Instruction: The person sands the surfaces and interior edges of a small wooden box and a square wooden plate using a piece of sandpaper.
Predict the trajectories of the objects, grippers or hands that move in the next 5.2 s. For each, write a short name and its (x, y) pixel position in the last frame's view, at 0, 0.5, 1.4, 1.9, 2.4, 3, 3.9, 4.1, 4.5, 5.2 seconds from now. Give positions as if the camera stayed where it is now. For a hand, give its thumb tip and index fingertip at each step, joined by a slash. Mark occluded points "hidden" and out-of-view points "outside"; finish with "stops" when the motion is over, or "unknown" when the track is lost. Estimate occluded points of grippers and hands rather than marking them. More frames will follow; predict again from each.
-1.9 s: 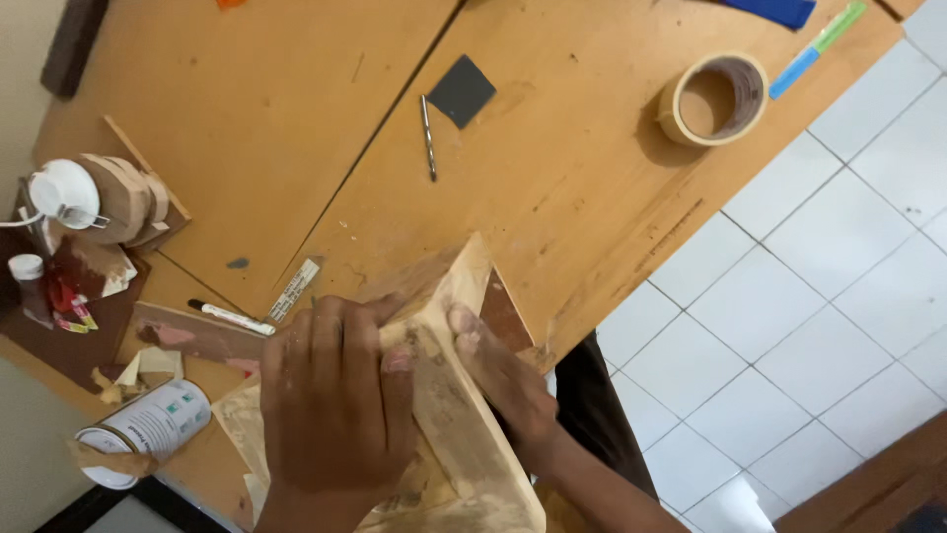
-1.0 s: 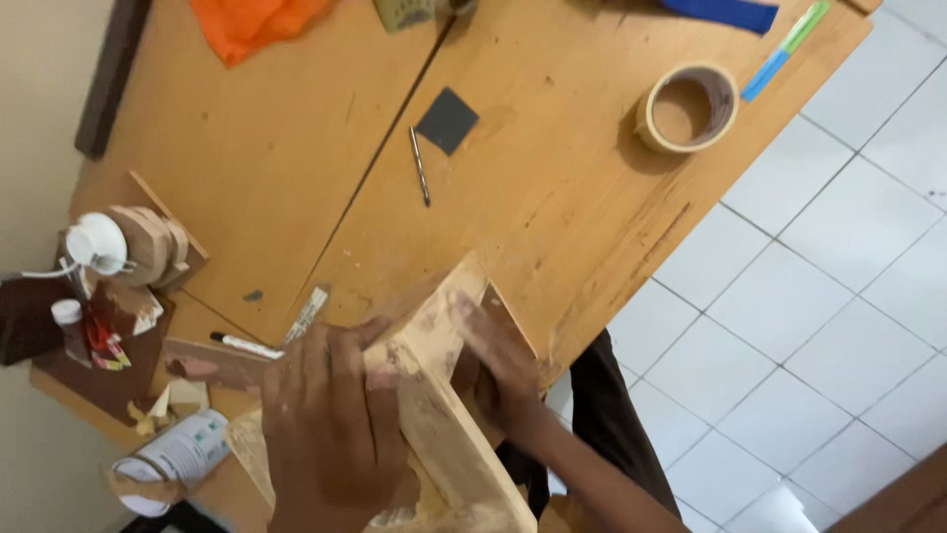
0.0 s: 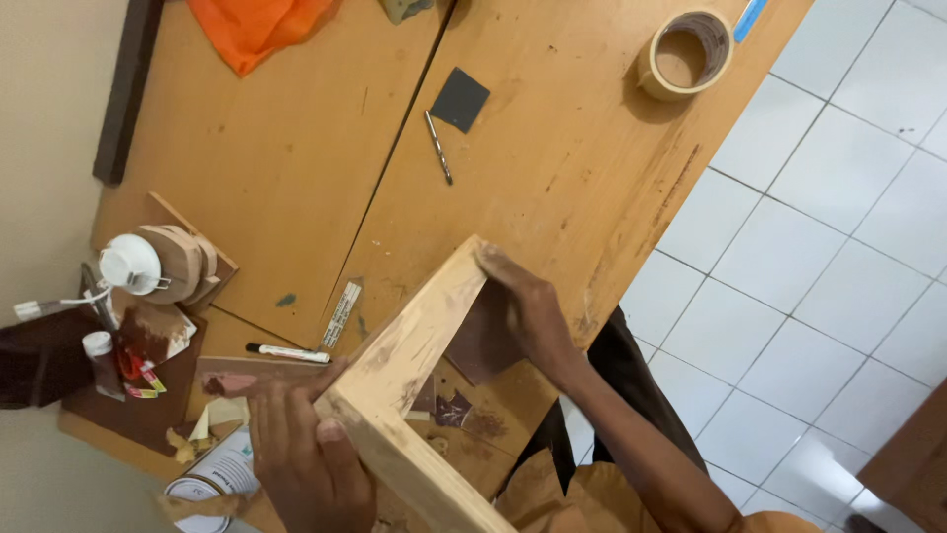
small wooden box: (407, 407) (375, 415) (374, 442) (361, 451) (364, 447) (366, 425) (366, 433) (371, 427) (367, 431) (354, 444)
folded piece of sandpaper: (485, 258) (392, 360) (400, 322) (401, 384) (427, 339) (452, 296) (475, 252) (476, 248) (496, 267) (429, 326)
left hand: (320, 423)/(340, 373) (290, 454)/(317, 399) (290, 448)/(313, 400) (304, 439)/(320, 409) (307, 439)/(329, 389) (298, 444)/(323, 386) (295, 450)/(321, 395) (299, 443)/(320, 392) (304, 438)/(323, 389) (288, 443)/(314, 393)
right hand: (496, 317)/(466, 281) (434, 338)/(401, 298) (428, 375)/(392, 359) (440, 401)/(406, 380) (458, 377)/(439, 343) (476, 323)/(458, 271) (490, 285)/(453, 247) (491, 280)/(450, 248) (527, 303)/(480, 258) (442, 325)/(397, 307)

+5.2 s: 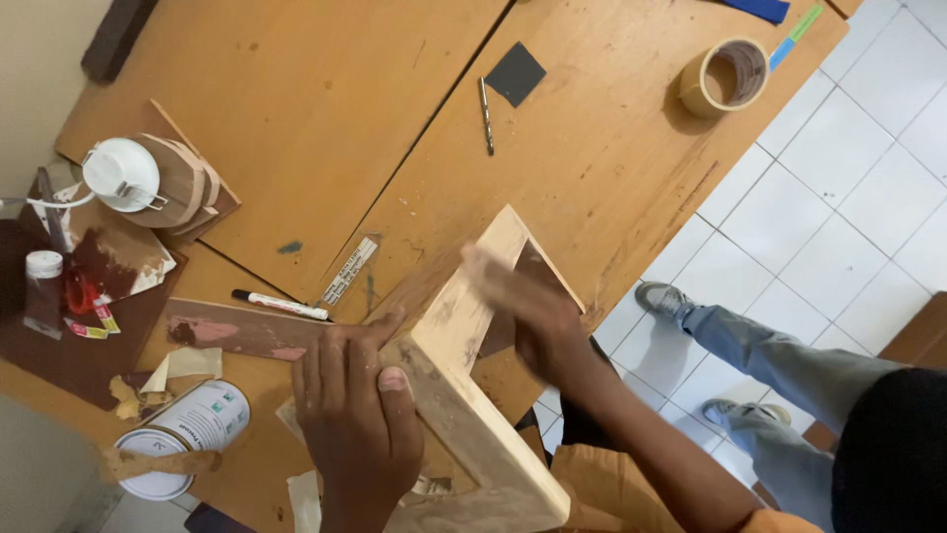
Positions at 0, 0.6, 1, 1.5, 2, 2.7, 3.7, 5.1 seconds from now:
small wooden box: (448, 378) (432, 398) (430, 419) (422, 401) (425, 393) (437, 409) (454, 400) (452, 408)
folded piece of sandpaper: (492, 284) (427, 338) hidden hidden hidden hidden hidden (523, 239)
left hand: (387, 368)/(402, 325) (384, 364)/(398, 323) (392, 369)/(401, 328) (388, 365)/(396, 326) (388, 366)/(400, 319) (387, 369)/(401, 326) (388, 366)/(398, 335) (400, 472)/(415, 404)
right hand: (509, 284)/(478, 256) (469, 362)/(443, 322) (476, 321)/(438, 295) (455, 354)/(430, 314) (493, 357)/(470, 325) (508, 389)/(471, 382) (552, 264)/(531, 236) (541, 270)/(516, 233)

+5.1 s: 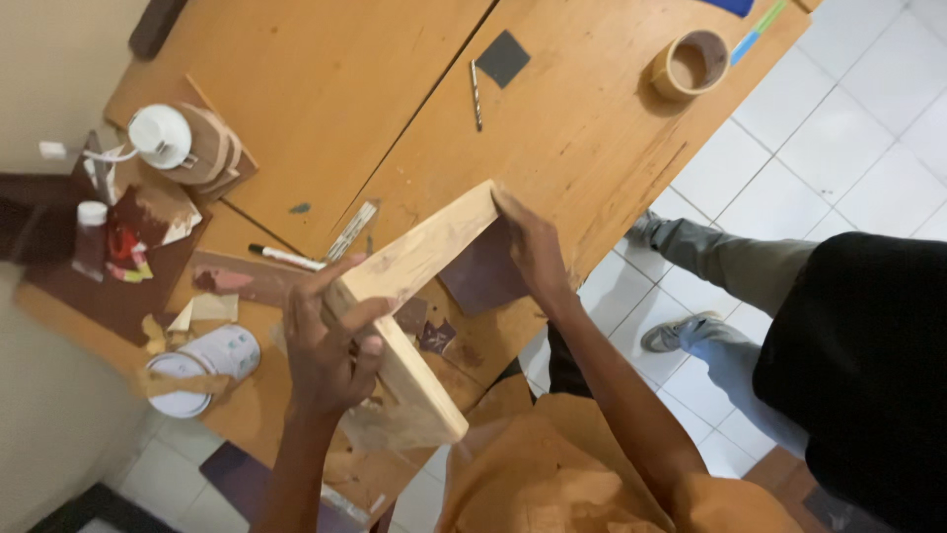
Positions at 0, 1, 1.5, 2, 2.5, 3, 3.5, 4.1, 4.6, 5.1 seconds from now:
small wooden box: (417, 303) (413, 299) (409, 301) (456, 262) (455, 229) (446, 222) (455, 226) stops
folded piece of sandpaper: (499, 195) (521, 232) (513, 275) (580, 256) (573, 256) (565, 162) (573, 168) (585, 190) (580, 156) (583, 163)
left hand: (372, 343)/(389, 302) (374, 317)/(356, 308) (363, 329)/(376, 250) (398, 257)/(438, 204) (449, 206)/(493, 157) (494, 170)/(530, 150) (486, 164)/(533, 154) (496, 157)/(534, 147) (491, 162)/(535, 152) (502, 158)/(535, 151)
right hand: (515, 223)/(493, 190) (528, 247)/(519, 217) (520, 286)/(503, 257) (589, 280)/(572, 244) (563, 281)/(559, 248) (558, 206)/(548, 167) (574, 204)/(557, 177) (583, 205)/(567, 183) (593, 197)/(564, 176) (606, 202)/(568, 188)

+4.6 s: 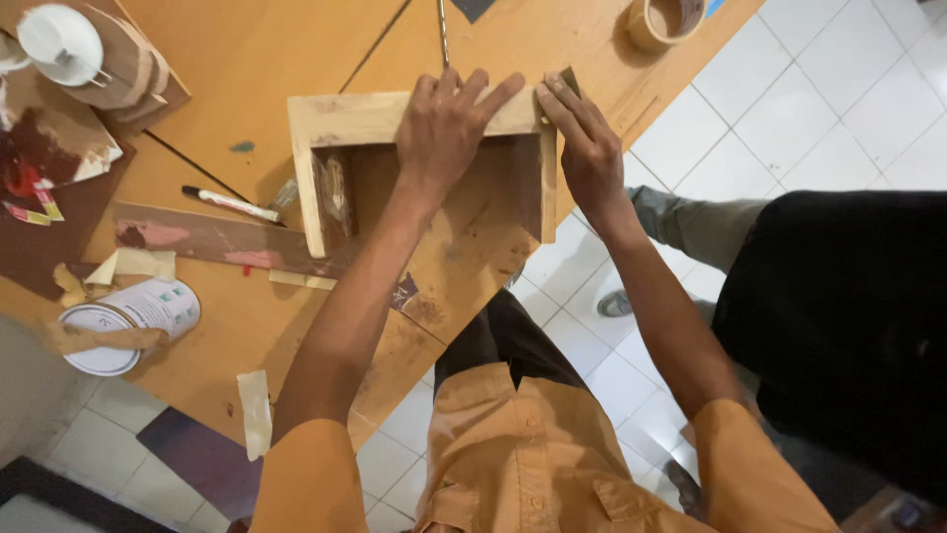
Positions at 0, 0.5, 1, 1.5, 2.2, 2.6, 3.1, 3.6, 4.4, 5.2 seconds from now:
folded piece of sandpaper: (561, 86) (563, 95) (556, 136) (539, 132) (533, 203) hidden hidden hidden hidden (542, 165)
left hand: (463, 91)/(512, 80) (475, 86)/(512, 78) (460, 89)/(511, 79) (470, 91)/(512, 73) (466, 100)/(516, 79) (462, 98)/(516, 73) (467, 100)/(517, 79) (465, 100)/(513, 78) (460, 92)/(511, 65) (519, 133)/(508, 69)
right hand: (572, 135)/(543, 107) (585, 142)/(546, 121) (583, 175)/(538, 157) (572, 172)/(530, 168) (544, 218)/(532, 220) (544, 163)/(539, 168) (563, 173)/(565, 184) (544, 189)/(536, 185) (541, 212)/(537, 210) (574, 179)/(533, 168)

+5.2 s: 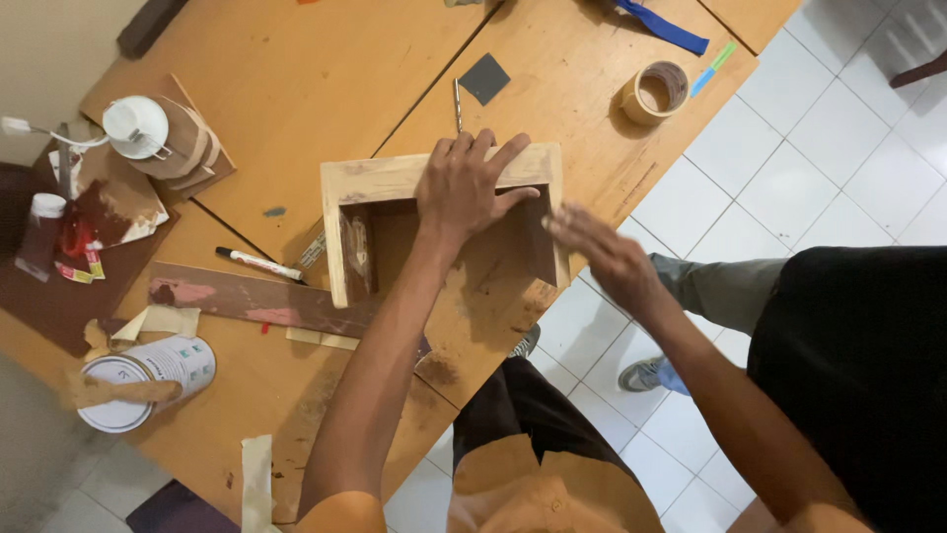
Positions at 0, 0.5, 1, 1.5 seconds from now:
folded piece of sandpaper: (556, 222) (559, 269) (565, 300) (550, 260)
left hand: (533, 195)/(523, 141) (536, 189)/(522, 142) (526, 178)/(515, 145) (529, 177)/(522, 137)
right hand: (587, 234)/(548, 224) (589, 280)/(547, 269) (591, 311)/(564, 303) (575, 263)/(546, 258)

